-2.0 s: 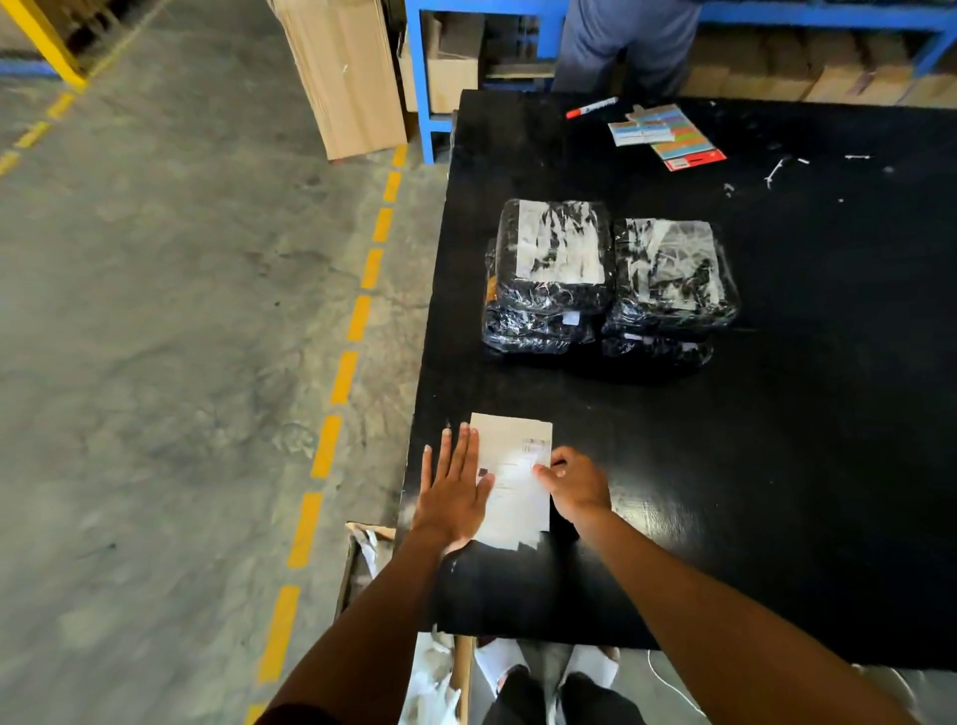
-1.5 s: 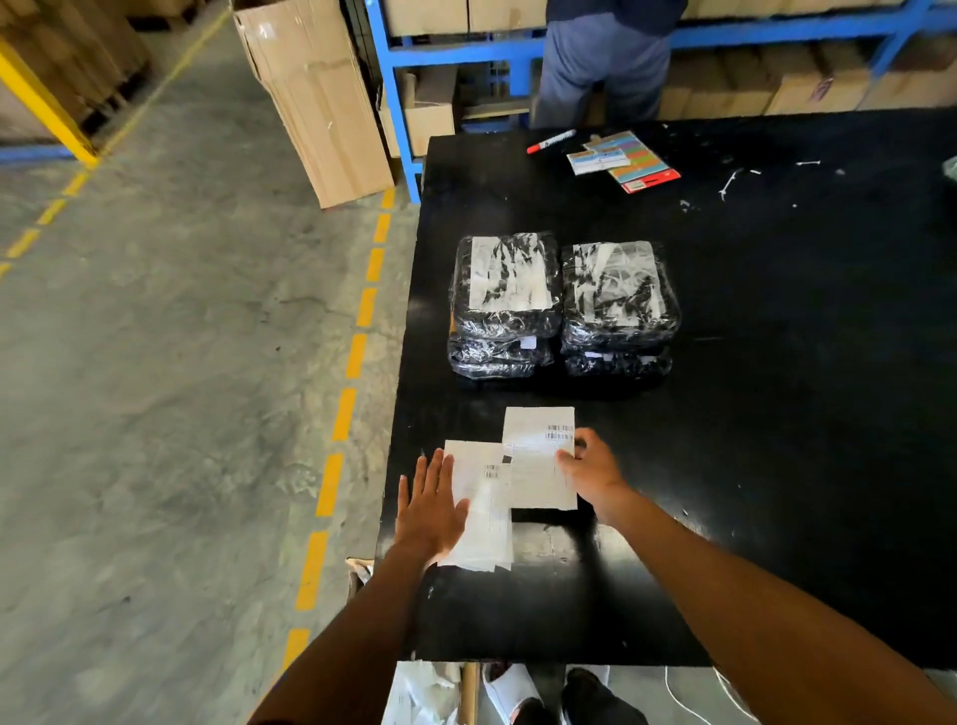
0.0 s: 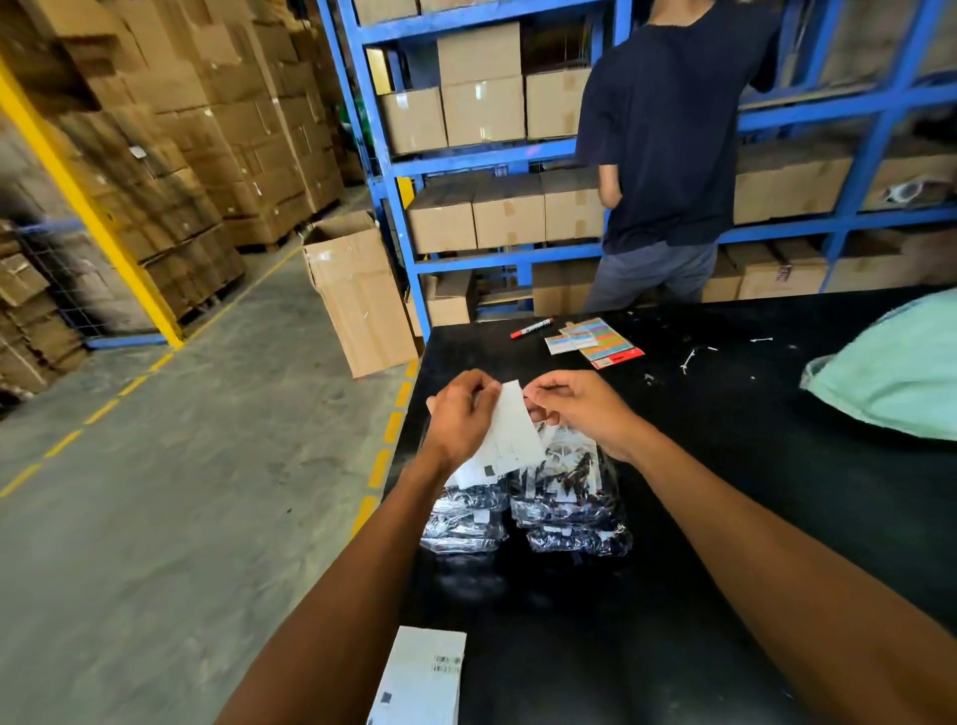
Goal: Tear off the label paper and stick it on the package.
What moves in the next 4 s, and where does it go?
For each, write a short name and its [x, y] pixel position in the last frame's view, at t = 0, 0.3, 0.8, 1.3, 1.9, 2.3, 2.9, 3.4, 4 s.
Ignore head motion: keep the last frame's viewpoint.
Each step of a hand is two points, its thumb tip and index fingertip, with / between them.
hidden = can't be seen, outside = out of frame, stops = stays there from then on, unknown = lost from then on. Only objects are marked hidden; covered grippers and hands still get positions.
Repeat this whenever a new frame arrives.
white shipping label: [501, 441] [504, 426] [505, 426] [504, 398] [532, 381] [512, 344] [497, 357] [456, 381] [462, 451]
white label backing sheet: hidden hidden hidden hidden hidden hidden [540, 351] [578, 392] [514, 674]
left hand: [496, 382]/[496, 399] [510, 371]/[509, 384] [519, 371]/[510, 390] [503, 347]/[493, 343] [505, 326]/[510, 338] [488, 332]/[492, 342] [465, 357]/[470, 351] [409, 393]/[417, 389] [416, 450]/[421, 443]
right hand: [533, 399]/[524, 396] [532, 387]/[523, 388] [535, 387]/[524, 388] [524, 358]/[513, 363] [516, 343]/[508, 347] [522, 323]/[513, 334] [556, 366]/[548, 343] [621, 402]/[603, 393] [542, 635]/[531, 626]

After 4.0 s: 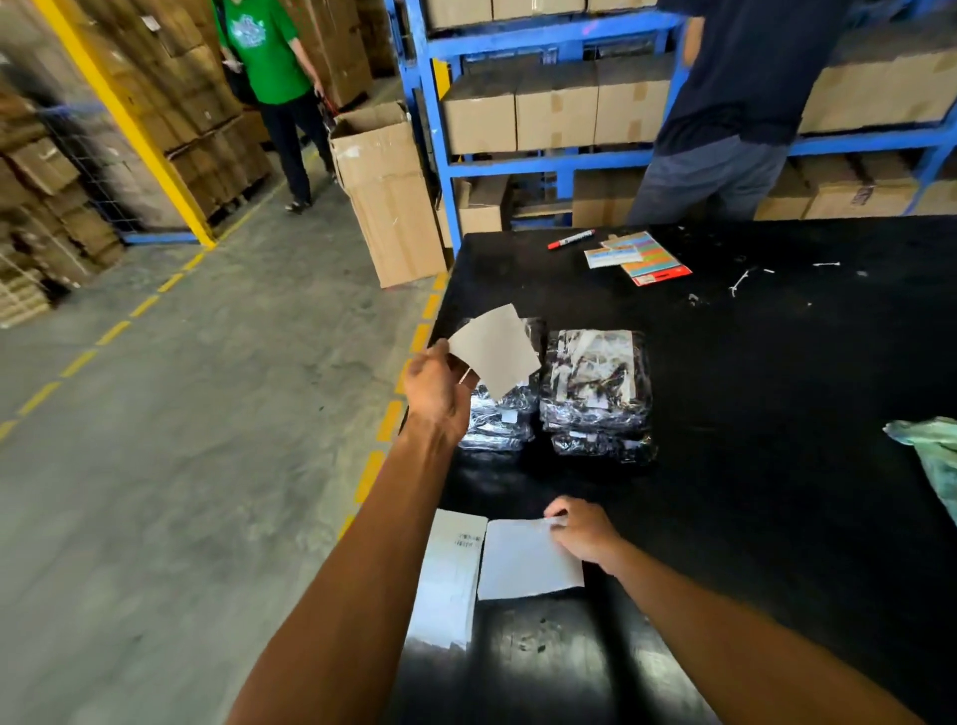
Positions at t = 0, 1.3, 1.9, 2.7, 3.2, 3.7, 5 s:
white shipping label: [495, 351] [584, 338] [592, 351] [592, 357] [592, 366] [591, 370] [667, 380]
black plastic-wrapped package: [595, 378] [595, 378] [595, 378] [595, 378] [595, 378] [595, 378] [667, 389]
left hand: [448, 347]/[453, 341] [545, 326]/[548, 333] [558, 344]/[562, 342] [569, 373]/[545, 335] [581, 358]/[584, 336] [583, 349]/[576, 323] [623, 362]/[607, 332]
right hand: [557, 529]/[547, 521] [613, 315]/[606, 308] [617, 355]/[625, 335] [613, 375]/[630, 339] [611, 358]/[597, 344] [606, 346]/[620, 324] [709, 357]/[699, 392]

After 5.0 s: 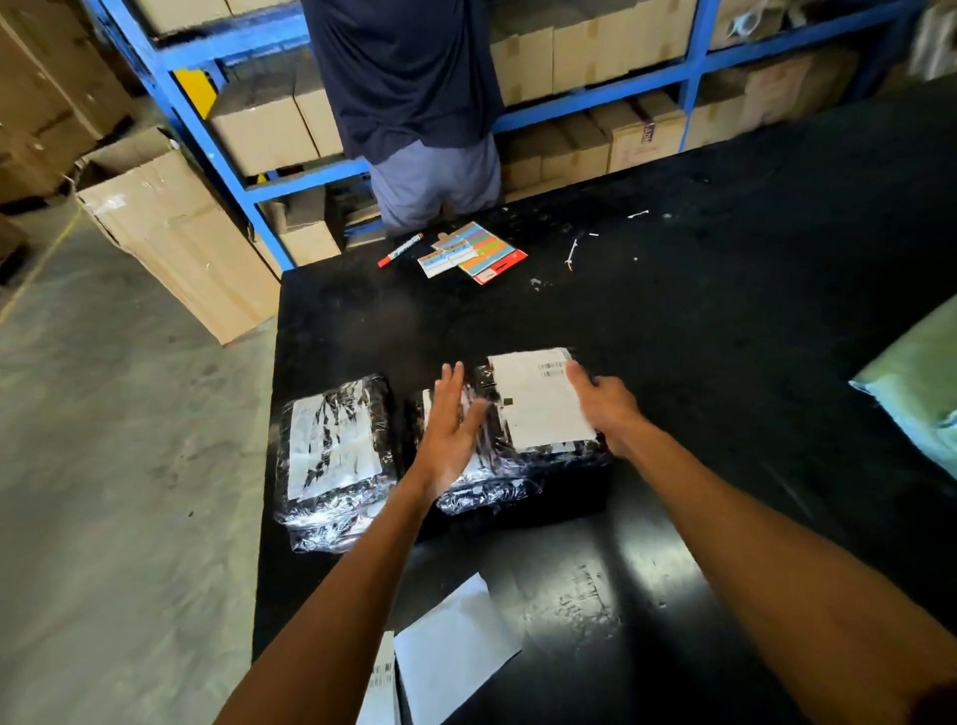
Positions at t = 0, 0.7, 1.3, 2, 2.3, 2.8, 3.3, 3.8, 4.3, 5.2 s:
white shipping label: [538, 398] [616, 427] [627, 415] stops
white shipping label: [383, 683] [383, 683] [383, 683] [377, 704] [383, 693] [396, 681] [416, 615] [408, 563] [416, 492] [395, 465]
black plastic-wrapped package: [541, 408] [620, 440] [631, 421] stops
left hand: [485, 401]/[461, 367] [499, 425]/[481, 394] [433, 593]/[442, 564] outside/[300, 693] outside/[312, 686] outside/[326, 682] outside/[335, 683] [364, 530]/[373, 536] [389, 437]/[397, 447] [395, 397]/[397, 417]
right hand: [570, 363]/[573, 397] [644, 393]/[660, 397] [492, 566]/[481, 553] [383, 704]/[403, 669] [395, 683]/[402, 674] [415, 667]/[417, 659] [439, 604]/[436, 596] [437, 560]/[433, 556] [420, 445]/[418, 441] [421, 414]/[414, 425]

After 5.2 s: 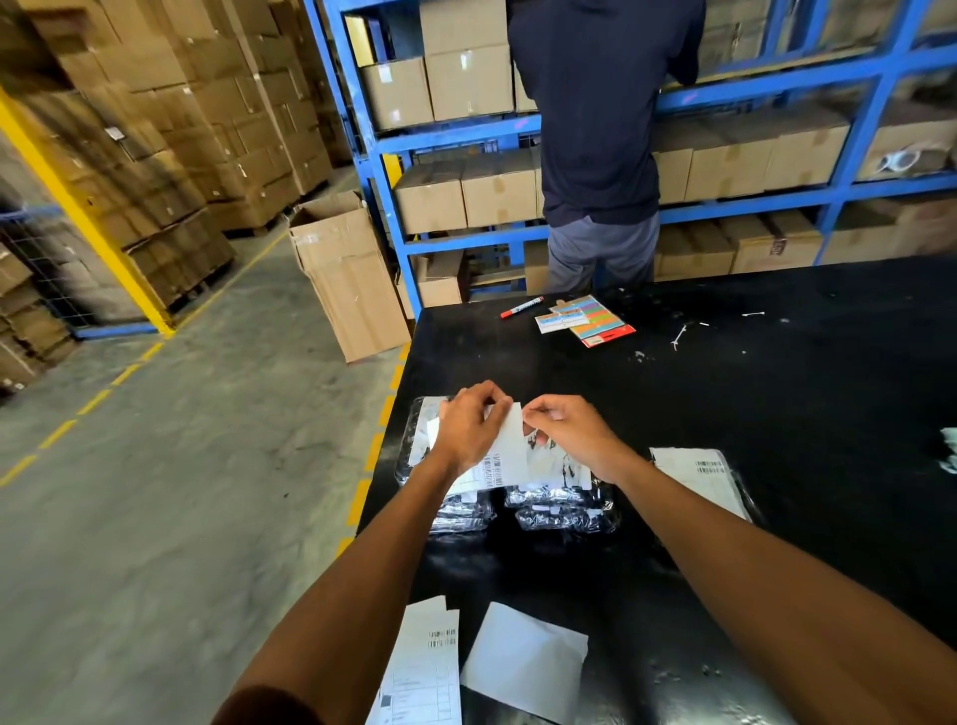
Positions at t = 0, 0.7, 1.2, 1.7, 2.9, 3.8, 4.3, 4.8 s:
white shipping label: [495, 453] [507, 408] [533, 394] [524, 363] [500, 399] [452, 439] [514, 469] [567, 418]
white label backing sheet: hidden hidden hidden [547, 384] [594, 413] [516, 646] [511, 653] [511, 653]
left hand: [510, 395]/[508, 411] [515, 363]/[515, 372] [511, 363]/[518, 366] [504, 365]/[512, 363] [452, 382]/[453, 390] [423, 420]/[424, 421] [511, 477]/[519, 480] [528, 417]/[523, 402]
right hand: [526, 415]/[518, 422] [532, 376]/[521, 384] [530, 376]/[523, 384] [529, 346]/[525, 356] [655, 418]/[636, 417] [550, 652]/[549, 656] [546, 425]/[531, 457] [586, 413]/[579, 397]

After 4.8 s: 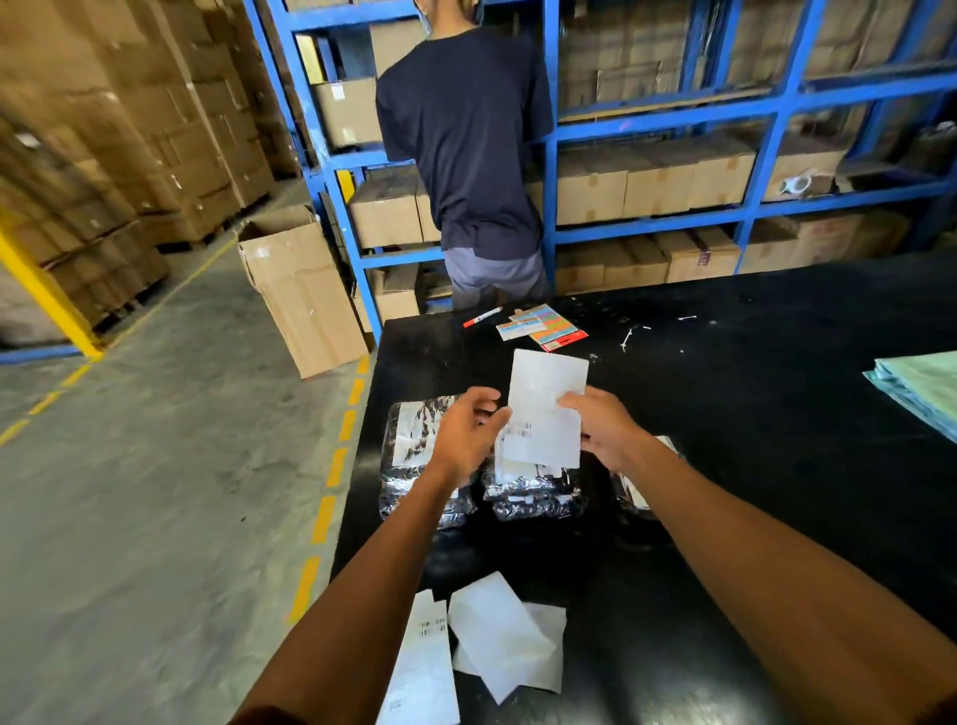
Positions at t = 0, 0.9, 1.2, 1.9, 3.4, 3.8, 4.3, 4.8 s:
white shipping label: [544, 408] [524, 367] [525, 420] [523, 408] [524, 432] [524, 438] [535, 453] [535, 455]
left hand: [509, 410]/[502, 398] [506, 396]/[506, 392] [497, 390]/[480, 372] [509, 397]/[507, 398] [525, 437]/[508, 434] [515, 460]/[523, 442] [514, 420]/[516, 403] [524, 418]/[509, 404]
right hand: [558, 405]/[551, 392] [562, 383]/[559, 377] [562, 395]/[564, 402] [560, 387]/[579, 358] [545, 443]/[549, 436] [549, 443]/[543, 440] [541, 417]/[528, 409] [546, 420]/[555, 407]

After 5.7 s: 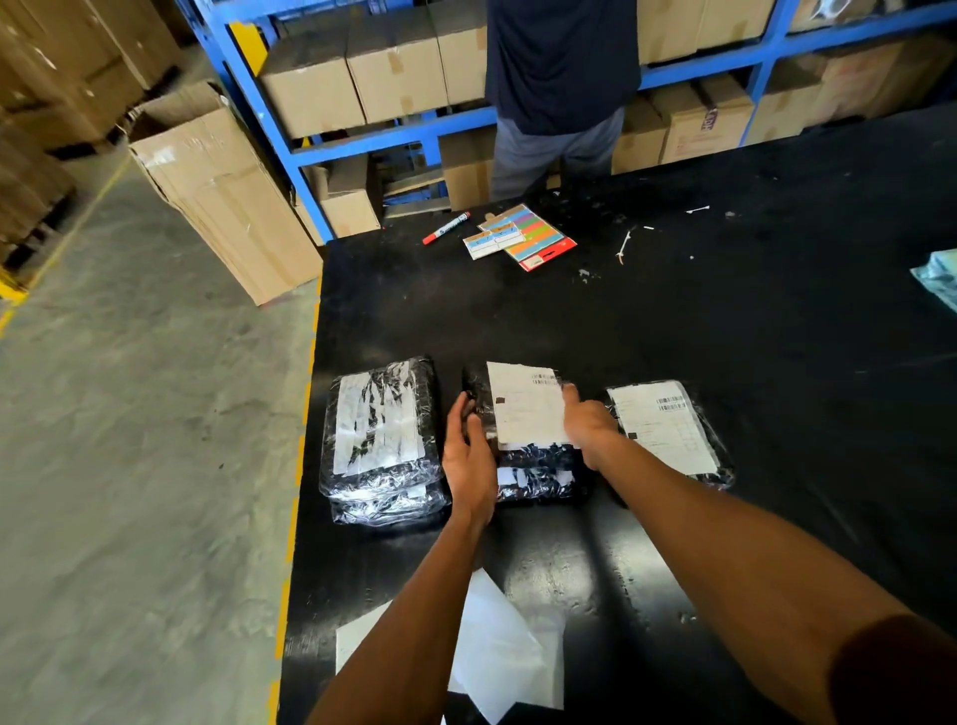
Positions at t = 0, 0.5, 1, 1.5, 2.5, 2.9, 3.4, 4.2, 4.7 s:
white shipping label: [528, 405] [650, 402] [664, 422] [682, 426] stops
white shipping label: [360, 638] [360, 638] [360, 638] [360, 638] [402, 694] [452, 631] [470, 602] [496, 547] [463, 561]
black plastic-wrapped package: [525, 417] [647, 413] [663, 434] [680, 437] stops
left hand: [477, 414]/[467, 388] [535, 466]/[530, 429] [531, 505]/[532, 450] [413, 626]/[411, 581] [375, 678]/[350, 629] [374, 679]/[364, 623] [452, 546]/[456, 525] [486, 458]/[486, 471] [472, 453]/[476, 472]
right hand: [570, 384]/[575, 420] [706, 378]/[700, 415] [717, 392]/[719, 401] [504, 561]/[491, 562] [447, 636]/[445, 615] [490, 588]/[489, 570] [500, 543]/[493, 532] [516, 474]/[510, 460] [501, 465]/[496, 473]

